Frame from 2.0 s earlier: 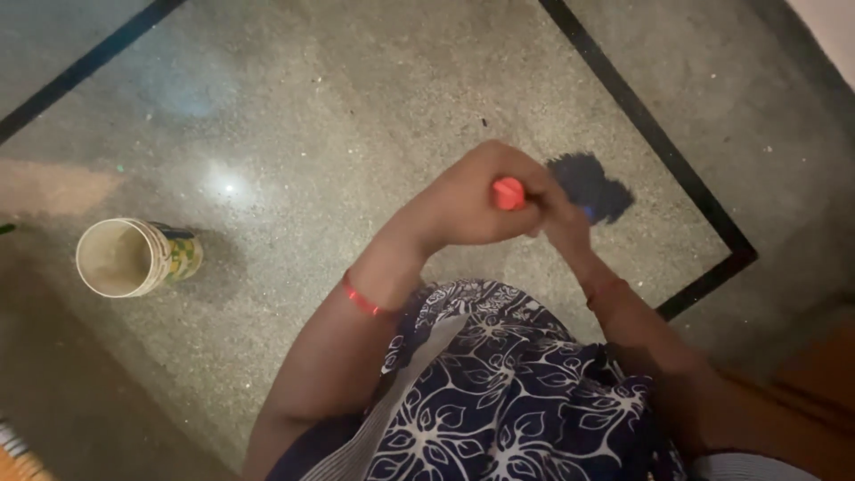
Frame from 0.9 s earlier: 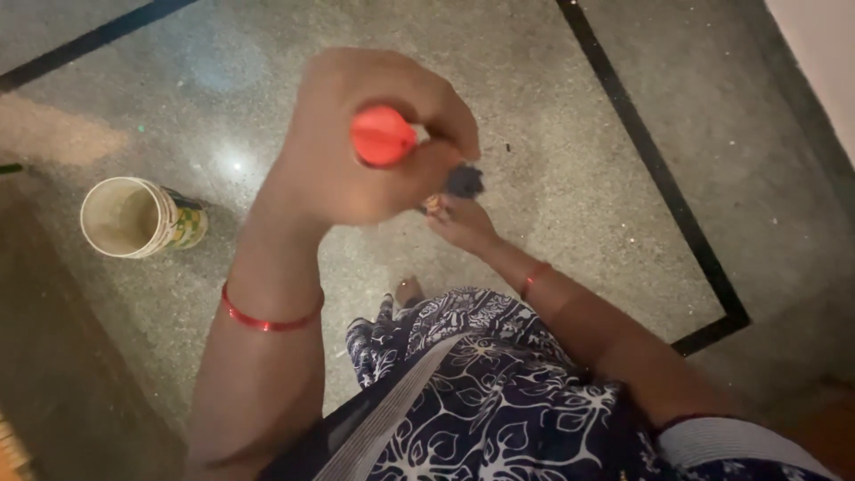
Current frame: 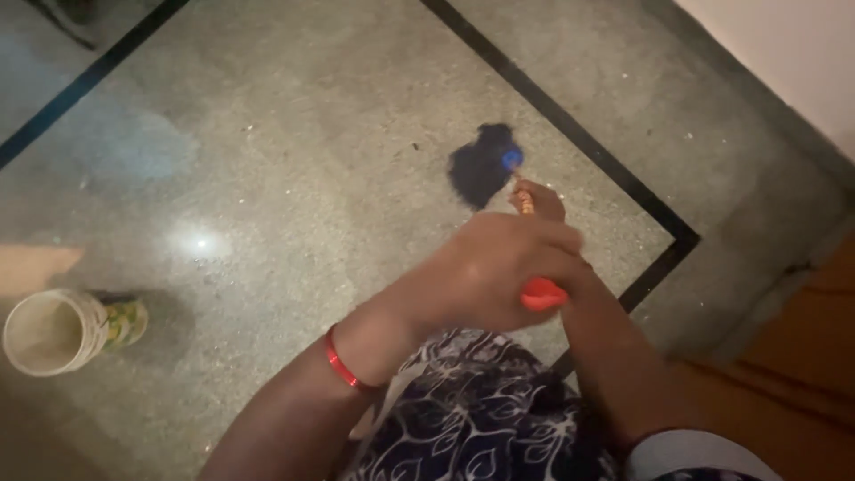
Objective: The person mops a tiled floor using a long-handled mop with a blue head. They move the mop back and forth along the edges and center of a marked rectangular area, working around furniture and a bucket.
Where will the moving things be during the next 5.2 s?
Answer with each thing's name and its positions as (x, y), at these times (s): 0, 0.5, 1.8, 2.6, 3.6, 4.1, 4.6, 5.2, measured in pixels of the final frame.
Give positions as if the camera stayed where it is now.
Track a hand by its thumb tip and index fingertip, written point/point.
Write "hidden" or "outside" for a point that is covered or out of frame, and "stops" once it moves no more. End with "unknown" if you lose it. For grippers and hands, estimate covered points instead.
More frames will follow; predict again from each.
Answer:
mop with red floral handle and blue head: (525, 203) (556, 217) (456, 317) (319, 430) (542, 461) outside (471, 428) (581, 472)
left hand: (555, 299)/(567, 295) (522, 273)/(535, 269) (387, 402)/(395, 420) outside outside outside outside outside
right hand: (516, 200)/(514, 199) (544, 214)/(551, 212) (474, 294)/(482, 295) (358, 359)/(362, 337) (535, 437)/(548, 440) (491, 418)/(486, 407) (458, 362)/(466, 360) (553, 438)/(558, 438)

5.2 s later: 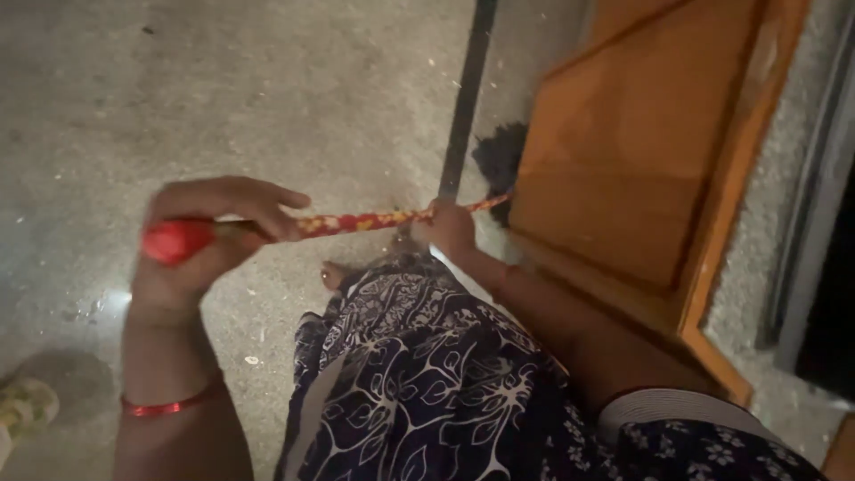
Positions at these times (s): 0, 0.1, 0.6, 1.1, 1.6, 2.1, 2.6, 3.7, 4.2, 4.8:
mop with red floral handle and blue head: (407, 216) (407, 225) (383, 217) (215, 230) (307, 175) (410, 186) (375, 231) (361, 74) (384, 8) (366, 4)
left hand: (259, 238)/(275, 229) (258, 206)/(269, 212) (197, 239)/(218, 240) outside (125, 329)/(140, 329) (267, 228)/(284, 230) (201, 170)/(229, 158) (185, 69)/(191, 64) (283, 71)/(290, 61) outside
right hand: (422, 219)/(430, 216) (419, 234)/(427, 231) (384, 215)/(387, 207) (229, 230)/(228, 218) (315, 167)/(331, 162) (413, 186)/(428, 181) (384, 238)/(401, 233) (377, 92)/(392, 80) (385, 29)/outside (381, 62)/(386, 56)

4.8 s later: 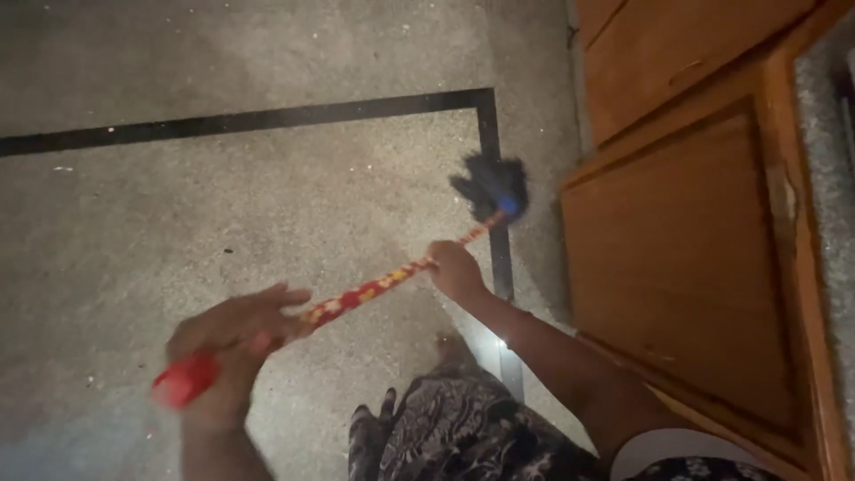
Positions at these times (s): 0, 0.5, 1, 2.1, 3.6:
mop with red floral handle and blue head: (417, 267) (401, 269) (335, 278) (359, 413) outside
left hand: (279, 333)/(293, 323) (324, 419)/(334, 396) (289, 449)/(292, 430) outside outside
right hand: (427, 265)/(431, 259) (407, 245)/(412, 246) (341, 266)/(343, 260) (390, 363)/(396, 361) (448, 469)/(455, 468)

